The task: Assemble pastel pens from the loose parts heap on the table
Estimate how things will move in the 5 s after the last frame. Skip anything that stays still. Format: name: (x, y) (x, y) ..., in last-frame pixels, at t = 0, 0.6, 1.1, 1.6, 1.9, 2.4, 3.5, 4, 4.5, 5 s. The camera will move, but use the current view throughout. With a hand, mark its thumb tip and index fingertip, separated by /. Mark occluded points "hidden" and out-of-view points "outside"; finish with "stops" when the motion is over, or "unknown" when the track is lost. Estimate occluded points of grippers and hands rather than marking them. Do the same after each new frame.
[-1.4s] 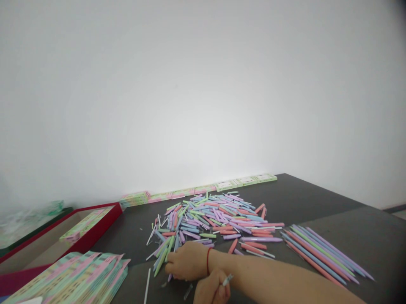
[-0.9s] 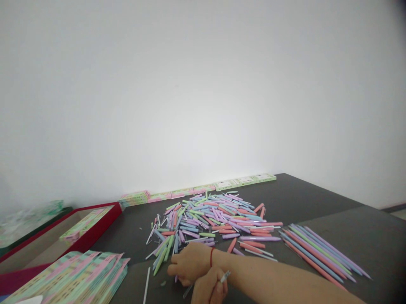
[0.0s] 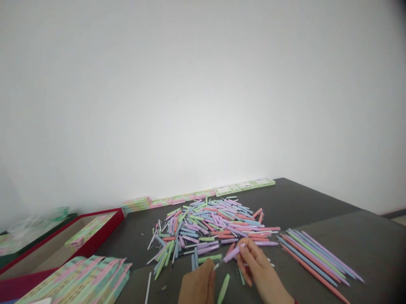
purple pen front barrel: (233, 253) (227, 262) (223, 266) (226, 266) (225, 267) (227, 266) (226, 267) (227, 266) (228, 264) (259, 242)
left hand: (211, 270)/(214, 281) (208, 271)/(213, 278) (208, 273)/(211, 279) (212, 274)/(220, 270) (212, 275)/(219, 269) (212, 275)/(219, 269) (210, 275)/(214, 280) (211, 274)/(216, 276) (210, 272)/(217, 271) (218, 269)/(225, 274)
right hand: (239, 243)/(238, 256) (231, 254)/(233, 265) (230, 259)/(233, 267) (230, 259)/(233, 269) (231, 261)/(233, 270) (233, 266)/(229, 268) (232, 264)/(231, 271) (230, 260)/(232, 269) (233, 261)/(232, 264) (259, 238)/(260, 241)

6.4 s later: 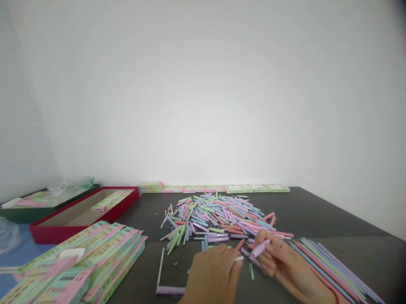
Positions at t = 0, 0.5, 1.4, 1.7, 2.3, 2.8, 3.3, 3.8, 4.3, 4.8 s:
purple pen front barrel: (260, 248) (259, 247) (253, 251) (246, 261) (238, 275) (236, 273) (235, 279) (238, 268) (235, 270) (234, 274)
purple pen rear barrel: hidden hidden hidden hidden (195, 275) (193, 270) (196, 266) (225, 269) hidden hidden
left hand: (235, 263)/(241, 263) (233, 259)/(235, 263) (230, 262)/(234, 264) (231, 267)/(235, 256) (234, 278)/(236, 267) (226, 277)/(231, 264) (225, 284)/(232, 260) (224, 269)/(227, 271) (224, 275)/(226, 279) (228, 274)/(231, 274)
right hand: (264, 243)/(263, 250) (263, 242)/(261, 249) (255, 249)/(251, 252) (249, 262)/(248, 265) (241, 271)/(249, 288) (242, 274)/(244, 281) (238, 282)/(241, 293) (243, 268)/(246, 279) (241, 270)/(243, 282) (240, 275)/(244, 291)

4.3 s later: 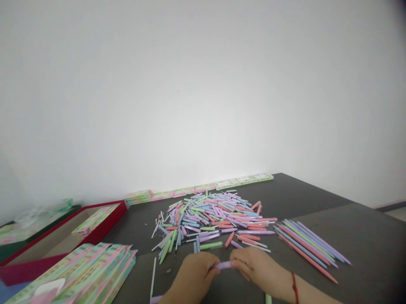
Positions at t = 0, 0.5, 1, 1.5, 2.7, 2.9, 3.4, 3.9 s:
purple pen front barrel: (226, 265) (225, 269) (227, 269) (226, 268) (217, 275) (215, 278) (215, 288) (213, 283)
purple pen rear barrel: hidden hidden hidden hidden (198, 250) (188, 249) stops
left hand: (216, 272)/(218, 276) (220, 270)/(223, 270) (220, 268)/(224, 267) (222, 270)/(226, 268) (194, 232)/(203, 250) (188, 233)/(191, 251) (189, 237)/(189, 252) (192, 235)/(192, 249)
right hand: (232, 263)/(234, 274) (230, 269)/(235, 283) (230, 274)/(236, 284) (228, 274)/(234, 282) (216, 279)/(217, 292) (222, 265)/(214, 290) (217, 284)/outside (221, 301)/outside

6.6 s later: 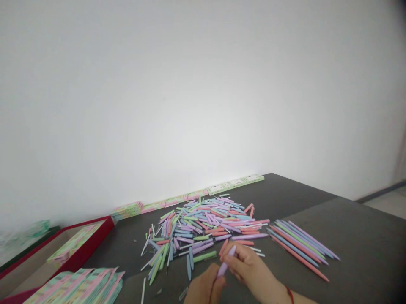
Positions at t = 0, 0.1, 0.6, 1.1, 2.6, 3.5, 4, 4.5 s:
purple pen front barrel: (227, 261) (227, 259) (227, 254) (227, 266) (226, 282) (224, 282) (223, 282) (222, 287)
purple pen rear barrel: hidden hidden (216, 271) (215, 292) hidden hidden hidden hidden
right hand: (222, 256)/(225, 265) (223, 252)/(224, 262) (227, 242)/(230, 252) (221, 261)/(223, 276) (229, 285)/(234, 290) (222, 289)/(227, 286) (220, 284)/(226, 285) (223, 290)/(224, 285)

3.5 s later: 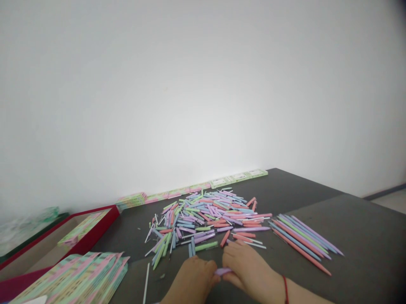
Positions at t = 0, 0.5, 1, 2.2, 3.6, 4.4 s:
purple pen front barrel: (225, 271) (223, 270) (222, 275) (222, 270) (226, 254) (222, 254)
left hand: (217, 278)/(214, 282) (216, 277)/(213, 284) (217, 284)/(216, 283) (216, 278)/(213, 285) (203, 268)/(203, 280) (208, 269)/(207, 277)
right hand: (222, 277)/(227, 275) (221, 272)/(227, 273) (223, 278)/(224, 273) (226, 272)/(226, 271) (229, 256)/(226, 254) (227, 249)/(226, 251)

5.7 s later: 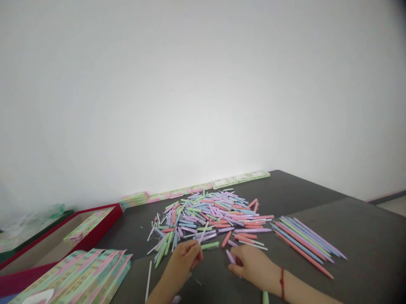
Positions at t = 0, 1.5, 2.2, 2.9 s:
white pen refill: (202, 236) (217, 246) (219, 247) (221, 249)
purple pen rear barrel: (177, 299) hidden hidden (211, 267)
left hand: (201, 247)/(201, 264) (212, 258)/(211, 277) (215, 260)/(211, 280) (225, 267)/(219, 279)
right hand: (233, 266)/(237, 266) (233, 215)/(236, 218) (228, 223)/(231, 226) (225, 225)/(229, 231)

